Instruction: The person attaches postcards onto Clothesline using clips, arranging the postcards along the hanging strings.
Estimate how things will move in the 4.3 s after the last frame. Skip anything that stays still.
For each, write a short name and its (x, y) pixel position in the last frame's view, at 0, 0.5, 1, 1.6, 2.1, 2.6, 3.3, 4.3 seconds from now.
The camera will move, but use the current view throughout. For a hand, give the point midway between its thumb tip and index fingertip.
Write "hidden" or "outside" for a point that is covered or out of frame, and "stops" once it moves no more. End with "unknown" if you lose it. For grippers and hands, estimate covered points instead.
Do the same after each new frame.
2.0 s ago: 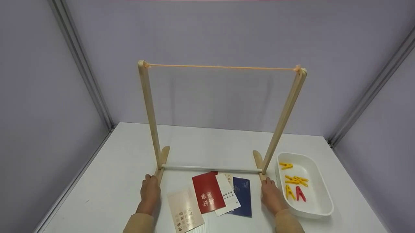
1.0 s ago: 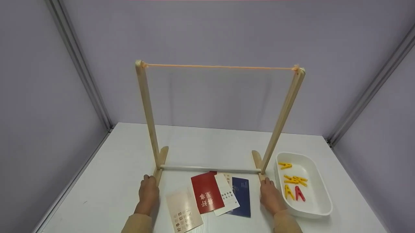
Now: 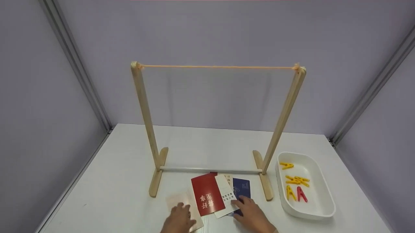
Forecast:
beige postcard: (184, 204) (183, 200) (184, 192) (184, 188) stops
pile of red, white and blue postcards: (221, 195) (222, 192) (222, 187) stops
white plastic tray: (305, 185) (305, 185) (305, 185) (305, 185) (305, 185) (305, 185) (303, 185) (295, 179)
right hand: (232, 210) (228, 214) (227, 208) (227, 204) (253, 191) (344, 194) (334, 199) (323, 190)

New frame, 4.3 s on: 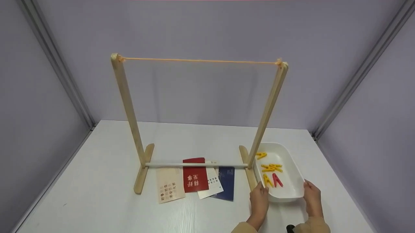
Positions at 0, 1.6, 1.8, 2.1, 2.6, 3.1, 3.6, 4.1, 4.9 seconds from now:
right hand: (305, 182) (303, 180) (303, 180) (303, 177) (285, 166) (272, 179) (272, 183) (273, 177) (276, 177)

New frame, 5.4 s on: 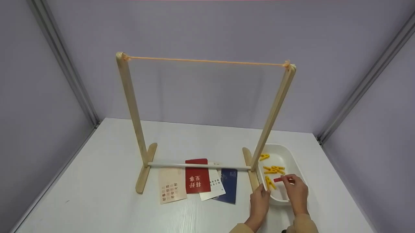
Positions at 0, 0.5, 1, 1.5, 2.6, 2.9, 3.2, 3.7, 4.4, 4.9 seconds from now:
beige postcard: (172, 185) (172, 185) (172, 185) (172, 185) (172, 185) (172, 185) (170, 185) (164, 178) (156, 174) (154, 177)
red clothespin: (281, 179) (287, 180) (290, 175) (271, 176) (236, 186) (237, 186) (237, 186) (240, 186) stops
left hand: (268, 187) (267, 187) (265, 186) (235, 180) (181, 193) (182, 193) (176, 188) (168, 181) (143, 172) (138, 182)
right hand: (282, 177) (285, 176) (289, 172) (272, 172) (236, 182) (237, 182) (238, 182) (240, 181) stops

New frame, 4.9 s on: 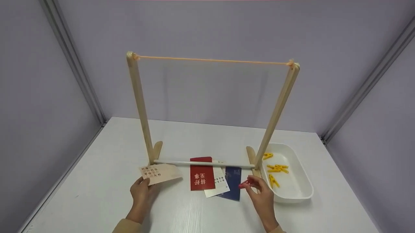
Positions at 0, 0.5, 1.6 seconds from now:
beige postcard: (160, 173) (169, 177) (210, 145)
red clothespin: (246, 184) (247, 182) (272, 131)
left hand: (144, 178) (149, 176) (190, 136)
right hand: (246, 180) (248, 178) (275, 130)

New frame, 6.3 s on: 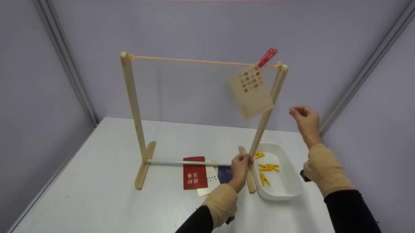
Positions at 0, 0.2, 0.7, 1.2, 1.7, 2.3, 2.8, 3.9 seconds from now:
yellow clothespin: (264, 179) (264, 179) (264, 179) (264, 179) (264, 178) (265, 176) (266, 172) (266, 169)
left hand: (249, 156) (254, 168) (258, 178) stops
right hand: (291, 109) (284, 127) (274, 158) (268, 170) (264, 176) (264, 181) (265, 173) (267, 169)

